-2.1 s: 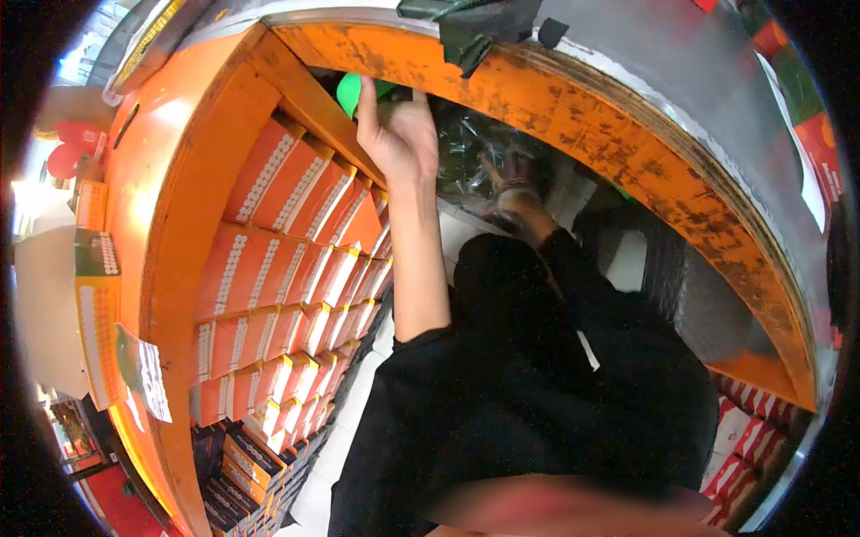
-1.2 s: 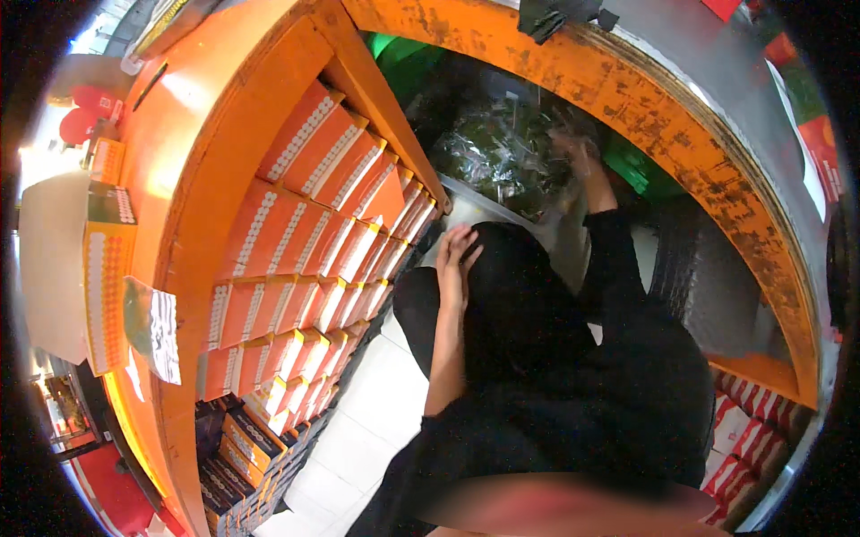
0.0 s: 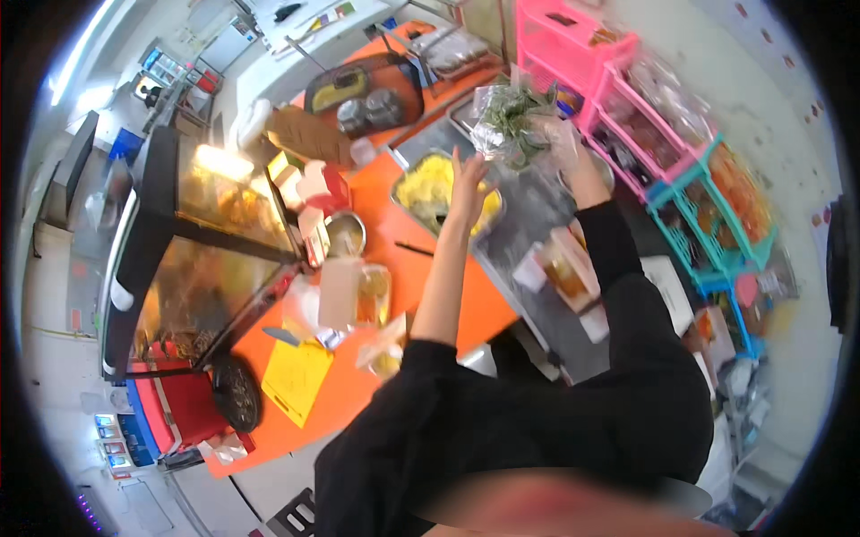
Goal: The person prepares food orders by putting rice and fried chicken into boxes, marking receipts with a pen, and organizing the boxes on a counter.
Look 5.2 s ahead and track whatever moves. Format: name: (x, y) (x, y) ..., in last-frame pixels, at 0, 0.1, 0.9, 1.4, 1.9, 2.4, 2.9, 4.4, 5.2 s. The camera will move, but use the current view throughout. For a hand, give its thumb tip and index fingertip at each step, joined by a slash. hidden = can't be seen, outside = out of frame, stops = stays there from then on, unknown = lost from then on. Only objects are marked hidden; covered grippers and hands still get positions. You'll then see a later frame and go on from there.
bunch of bagged green herbs: (511, 121) (528, 84) (504, 118) stops
small packet of green herbs: hidden hidden hidden (409, 254) (377, 303) (377, 303) (377, 303) hidden hidden
small packet of green herbs: hidden hidden hidden hidden (446, 364) (433, 353) hidden hidden hidden
meal box with yellow lettering: (386, 349) (386, 349) (386, 349) (386, 349) (398, 344) (393, 345) (396, 338) hidden (434, 315)
white and red rice box: hidden hidden hidden hidden hidden hidden hidden (258, 423) (384, 389)
white and red rice box: hidden hidden hidden hidden hidden hidden hidden (233, 428) (257, 445)
left hand: (498, 167)/(480, 151) (485, 184)/(479, 172) (462, 350)/(468, 354) (398, 388)/(397, 387) (407, 372)/(398, 363) (403, 367)/(394, 354) (398, 354)/(390, 344) (229, 435)/(228, 438) (250, 450)/(250, 447)
right hand: (553, 142)/(545, 128) (538, 92)/(537, 92) (555, 107)/(552, 112) (407, 253)/(408, 252) (449, 354)/(465, 343) (432, 351)/(438, 347) (401, 253)/(406, 245) (257, 433)/(268, 422) (396, 395)/(402, 396)

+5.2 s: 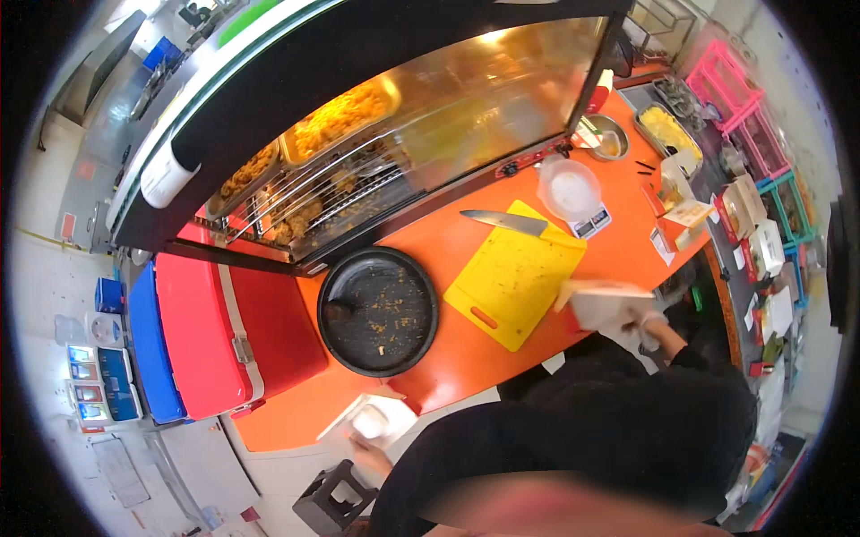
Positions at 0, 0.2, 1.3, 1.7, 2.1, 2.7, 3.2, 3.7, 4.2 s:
white and red rice box: (607, 306) (632, 279) (639, 224) stops
white and red rice box: (370, 423) (443, 386) (658, 264) stops
sliding glass warmer door: (490, 114) (490, 114) (505, 91) (497, 94) (410, 145) (330, 183) (342, 175) stops
fried chicken piece: hidden hidden hidden hidden hidden hidden hidden (670, 207) (648, 218)
left hand: (360, 432)/(353, 428) (413, 416)/(405, 413) (582, 89)/(588, 68) (504, 86)/(530, 62) (370, 157)/(371, 130) (291, 213)/(268, 199) (378, 242)/(378, 226) (455, 163)/(459, 155) (552, 232)/(562, 224)
right hand: (623, 311)/(620, 314) (650, 286)/(647, 289) (699, 193)/(692, 189) (664, 178)/(657, 177) (592, 154)/(593, 153) (485, 136)/(487, 130) (494, 115)/(502, 114) (673, 210)/(662, 198) (645, 218)/(627, 206)

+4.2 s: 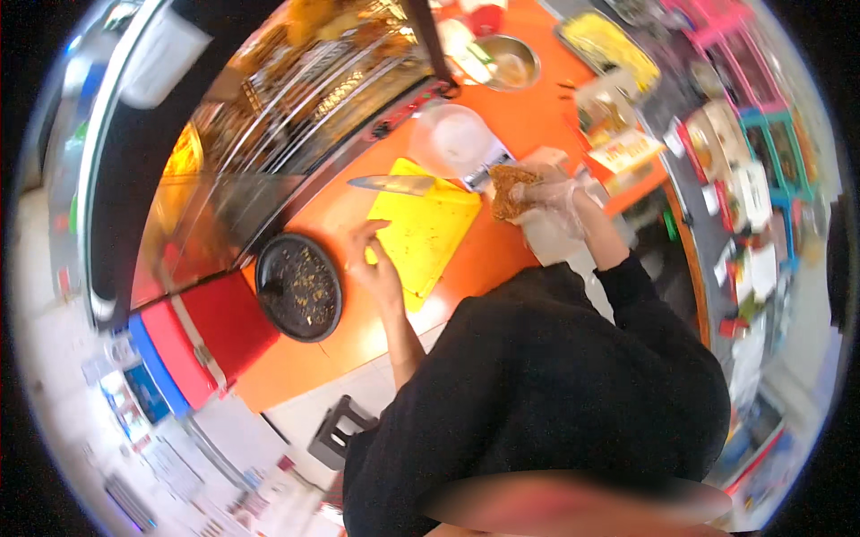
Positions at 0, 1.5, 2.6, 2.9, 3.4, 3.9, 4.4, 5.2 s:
fried chicken piece: (512, 191) hidden hidden hidden (563, 216) stops
fried chicken piece: hidden (324, 145) hidden hidden (469, 147) (560, 205) (576, 157) (563, 180)
left hand: (372, 237)/(382, 227) (335, 307)/(338, 298) (331, 293)/(335, 285) (316, 315)/(319, 307) (370, 246)/(378, 234) (544, 241)/(543, 239) (536, 202)/(517, 164) (488, 186)/(475, 161)
right hand: (508, 190)/(497, 169) (381, 132)/(378, 125) (341, 126)/(347, 112) (313, 103)/(329, 90) (504, 140)/(496, 124) (556, 201)/(544, 199) (551, 166)/(550, 153) (542, 193)/(537, 178)

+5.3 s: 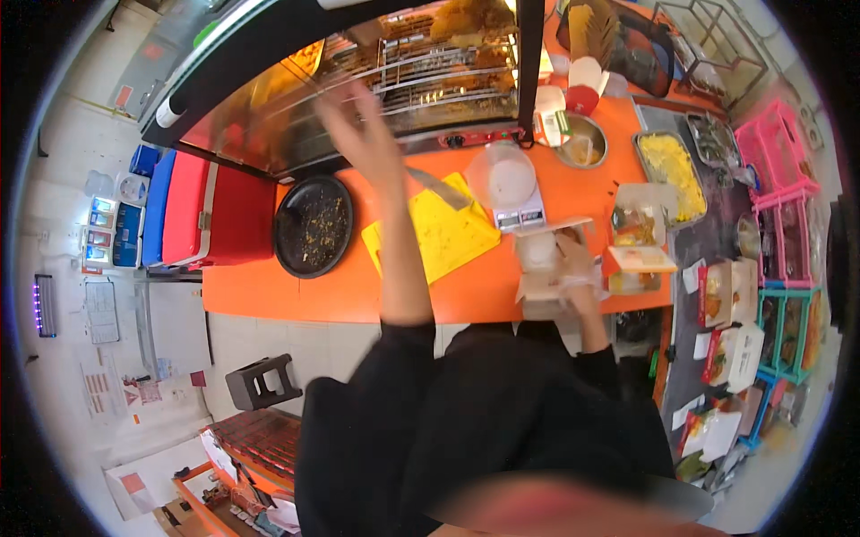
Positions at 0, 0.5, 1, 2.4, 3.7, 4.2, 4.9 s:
meal box with yellow lettering: (640, 219) (640, 219) (640, 219) (640, 219) (640, 219) (630, 220) (593, 199)
white paper receipt: (363, 29) (453, 200) (474, 271) hidden hidden hidden hidden
left hand: (394, 110)/(371, 91) (434, 209)/(430, 183) (496, 283)/(486, 261) (756, 360)/(755, 359) (690, 230)/(691, 224) (611, 208)/(608, 208) (604, 176)/(596, 174)
right hand: (556, 263)/(558, 248) (573, 387)/(575, 380) (561, 441)/(564, 434) (668, 475)/(669, 473) (744, 358)/(746, 353) (737, 375)/(738, 367) (696, 428)/(701, 421)

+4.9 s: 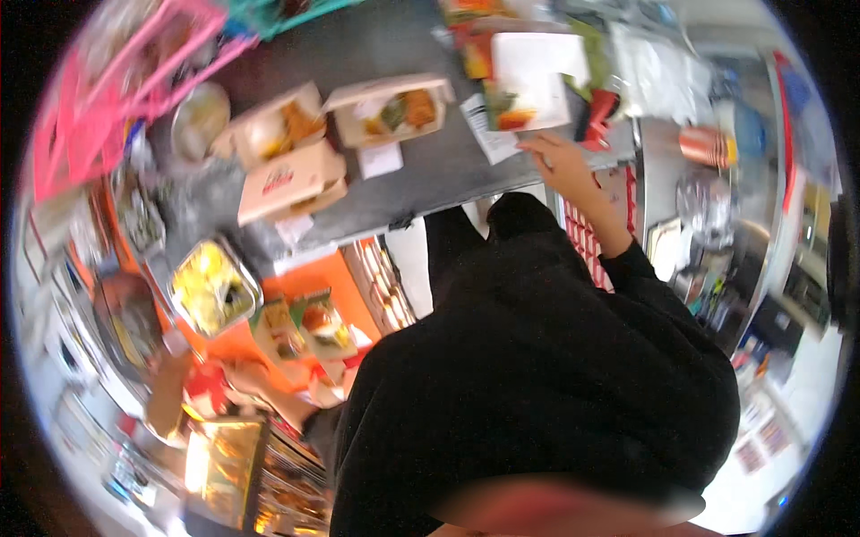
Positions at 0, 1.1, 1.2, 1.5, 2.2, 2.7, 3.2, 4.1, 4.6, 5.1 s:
black pen: hidden (531, 406) (528, 409) (525, 437) (633, 376) (633, 375) (625, 383) (626, 423) (659, 322) (535, 148)
left hand: (256, 337)/(258, 335) (607, 406)/(599, 400) (612, 406)/(603, 400) (649, 414)/(646, 410) (627, 427)/(636, 422) (631, 421)/(642, 418) (628, 424)/(632, 421) (593, 404)/(595, 400) (548, 321)/(539, 317) (488, 153)/(466, 123)
right hand: (536, 155)/(524, 145) (575, 440)/(576, 434) (575, 442)/(577, 436) (583, 457)/(583, 449) (638, 399)/(644, 397) (640, 393)/(644, 390) (635, 399)/(641, 396) (648, 461)/(648, 450) (667, 310)/(654, 299) (542, 135)/(518, 124)

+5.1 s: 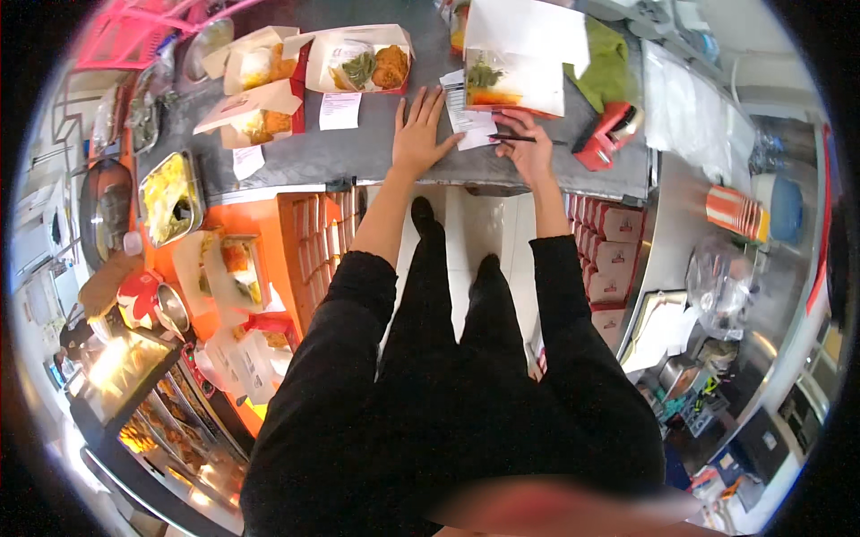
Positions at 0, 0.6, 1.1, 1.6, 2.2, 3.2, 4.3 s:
black pen: (512, 138) (473, 115) (467, 119) (476, 118) (477, 125) (479, 104) hidden
right hand: (527, 127)/(503, 112) (471, 116)/(467, 121) (468, 118)/(467, 124) (477, 118)/(473, 127) (497, 157)/(477, 129) (572, 80)/(580, 54) (510, 75)/(512, 14)

